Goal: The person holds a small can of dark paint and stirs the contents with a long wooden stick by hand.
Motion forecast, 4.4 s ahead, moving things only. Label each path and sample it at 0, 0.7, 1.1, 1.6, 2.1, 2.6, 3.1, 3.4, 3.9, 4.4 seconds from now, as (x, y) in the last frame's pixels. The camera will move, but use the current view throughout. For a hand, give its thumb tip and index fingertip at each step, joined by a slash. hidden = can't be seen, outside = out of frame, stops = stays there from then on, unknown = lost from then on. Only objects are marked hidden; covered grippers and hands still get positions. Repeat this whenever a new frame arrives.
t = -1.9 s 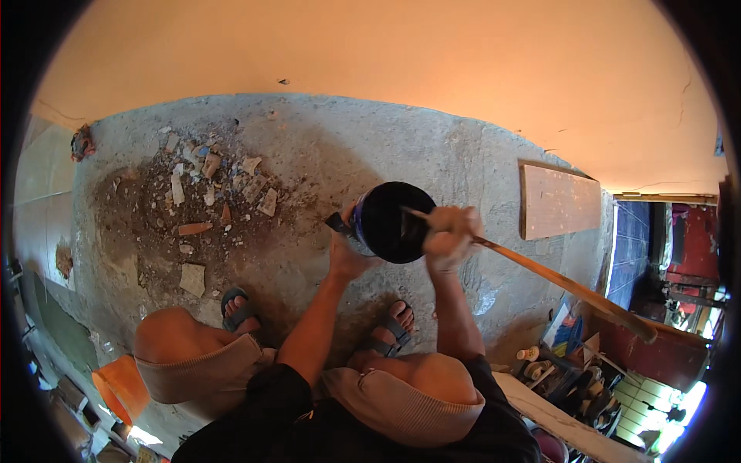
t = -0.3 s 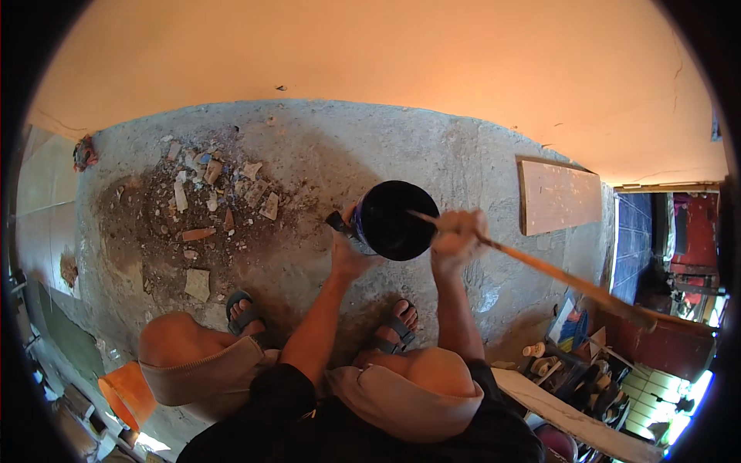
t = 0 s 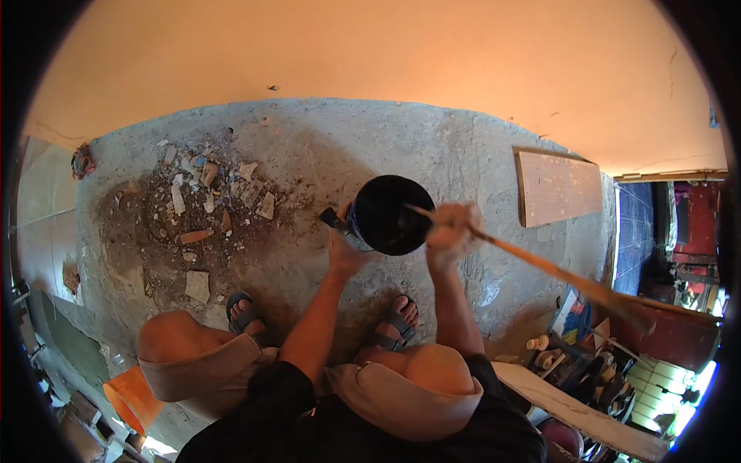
long wooden stick: (529, 258) (519, 287) (505, 276) (520, 249) (526, 257) (536, 270) (521, 279) (533, 287) (532, 288) (535, 253)
right hand: (456, 214)/(447, 230) (449, 225)/(443, 242) (432, 224)/(424, 242) (444, 196)/(438, 220) (451, 202)/(437, 224) (461, 221)/(449, 242) (446, 221)/(436, 243) (468, 228)/(453, 247) (476, 216)/(461, 238) (481, 202)/(467, 224)

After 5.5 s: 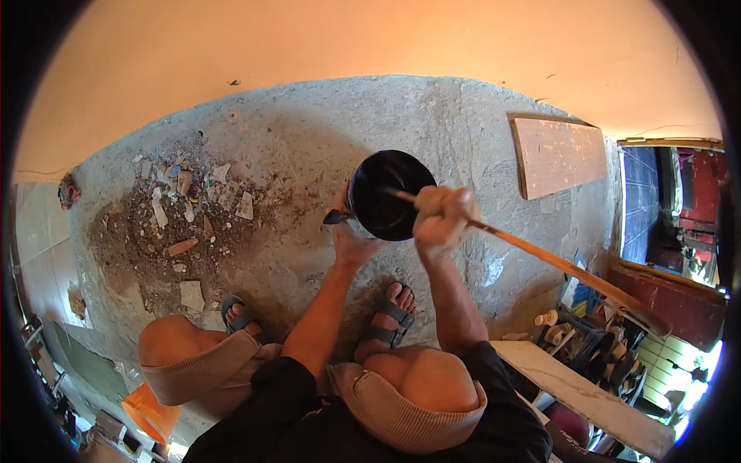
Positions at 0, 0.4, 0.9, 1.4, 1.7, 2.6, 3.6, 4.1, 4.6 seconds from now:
long wooden stick: (528, 248) (524, 265) (529, 276) (525, 254) (521, 252) (529, 286) (542, 217) (559, 215) (550, 226)
right hand: (459, 195)/(441, 217) (467, 201)/(448, 224) (474, 222)/(456, 239) (466, 199)/(446, 219) (459, 200)/(445, 217) (437, 222)/(441, 242) (453, 162)/(446, 189) (474, 173)/(469, 202) (473, 174)/(467, 203)

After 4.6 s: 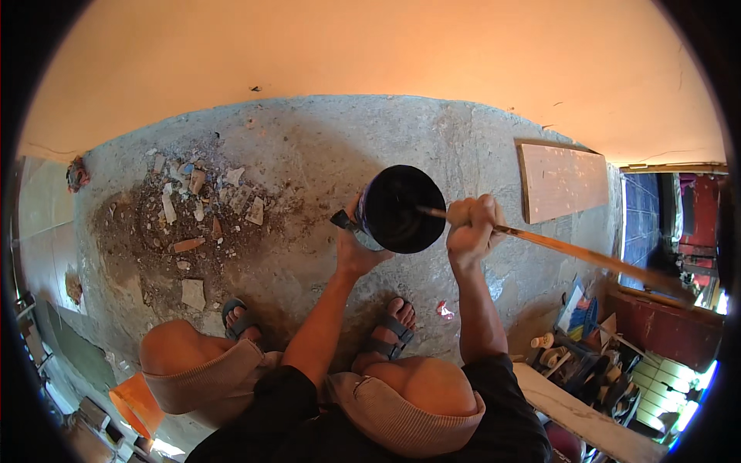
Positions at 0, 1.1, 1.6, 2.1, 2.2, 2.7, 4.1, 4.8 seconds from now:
long wooden stick: (553, 244) (542, 237) (541, 226) (548, 251) (546, 257) (539, 236) (542, 198) (545, 243)
right hand: (481, 192)/(474, 219) (436, 191)/(436, 217) (451, 177)/(444, 204) (467, 207)/(460, 232) (444, 215)/(443, 241) (436, 191)/(436, 214) (436, 221)/(436, 221) (446, 214)/(447, 212)

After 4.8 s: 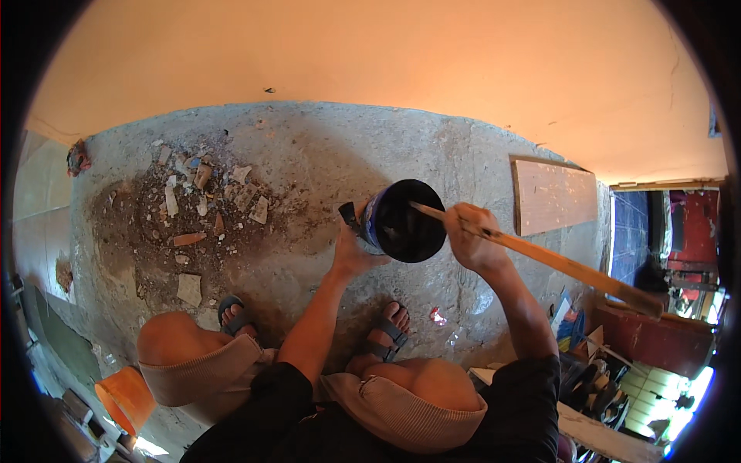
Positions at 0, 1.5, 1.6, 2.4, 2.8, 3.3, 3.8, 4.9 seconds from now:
long wooden stick: (536, 252) (538, 247) (543, 256) (545, 259) (538, 249) (531, 222) (533, 271) (536, 228)
right hand: (446, 224)/(447, 222) (449, 220)/(453, 218) (452, 227)/(456, 225) (447, 238)/(449, 237) (435, 238)/(442, 242) (420, 215)/(430, 227) (436, 211)/(444, 226) (433, 215)/(437, 224)

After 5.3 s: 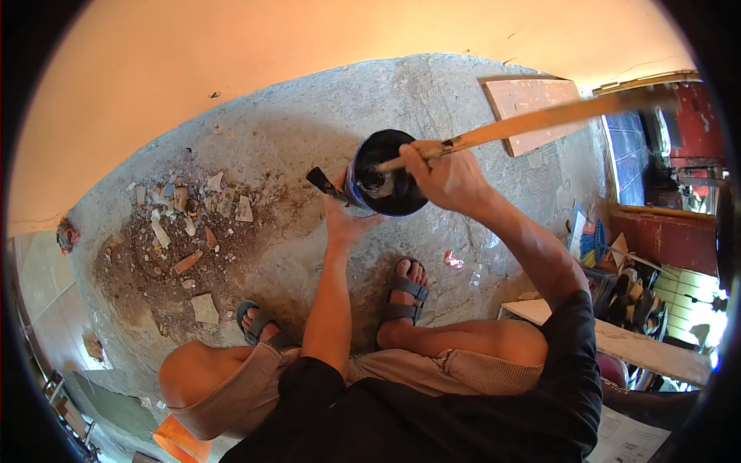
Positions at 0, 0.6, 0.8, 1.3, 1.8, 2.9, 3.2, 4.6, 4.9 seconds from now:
long wooden stick: (526, 123) (561, 173) (529, 156) (555, 167) (532, 133) (525, 114) (557, 153) (558, 167) (534, 167)
right hand: (410, 156)/(419, 163) (440, 175)/(441, 173) (415, 176)/(414, 172) (421, 162)/(428, 163) (418, 173)/(428, 178) (416, 166)/(428, 175) (422, 162)/(436, 166) (423, 159)/(436, 162) (413, 158)/(425, 164)

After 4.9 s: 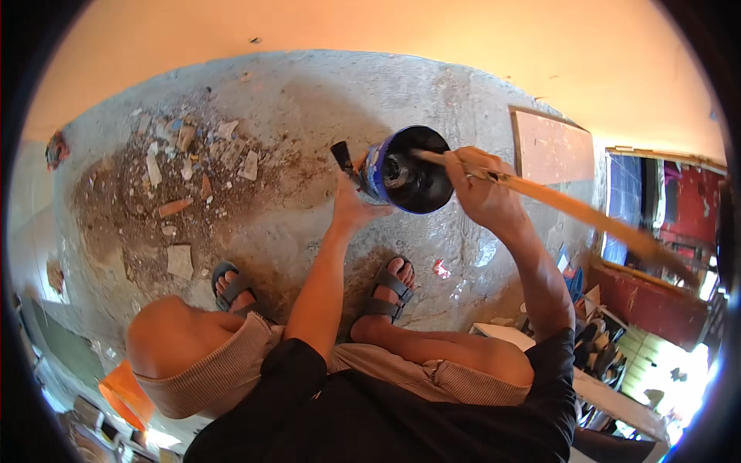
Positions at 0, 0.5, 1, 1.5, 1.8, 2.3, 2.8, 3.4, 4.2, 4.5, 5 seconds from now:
long wooden stick: (556, 200) (567, 203) (570, 200) (555, 177) (558, 191) (559, 199) (567, 208) (555, 201) (567, 208) (557, 212) (559, 194)
right hand: (448, 160)/(455, 169) (463, 172)/(467, 180) (469, 182)/(473, 191) (453, 174)/(455, 179) (455, 182)/(456, 185) (458, 165)/(463, 172) (461, 180)/(460, 179) (447, 165)/(451, 168) (454, 169)/(462, 180) (451, 160)/(457, 170) (458, 186)/(459, 182)

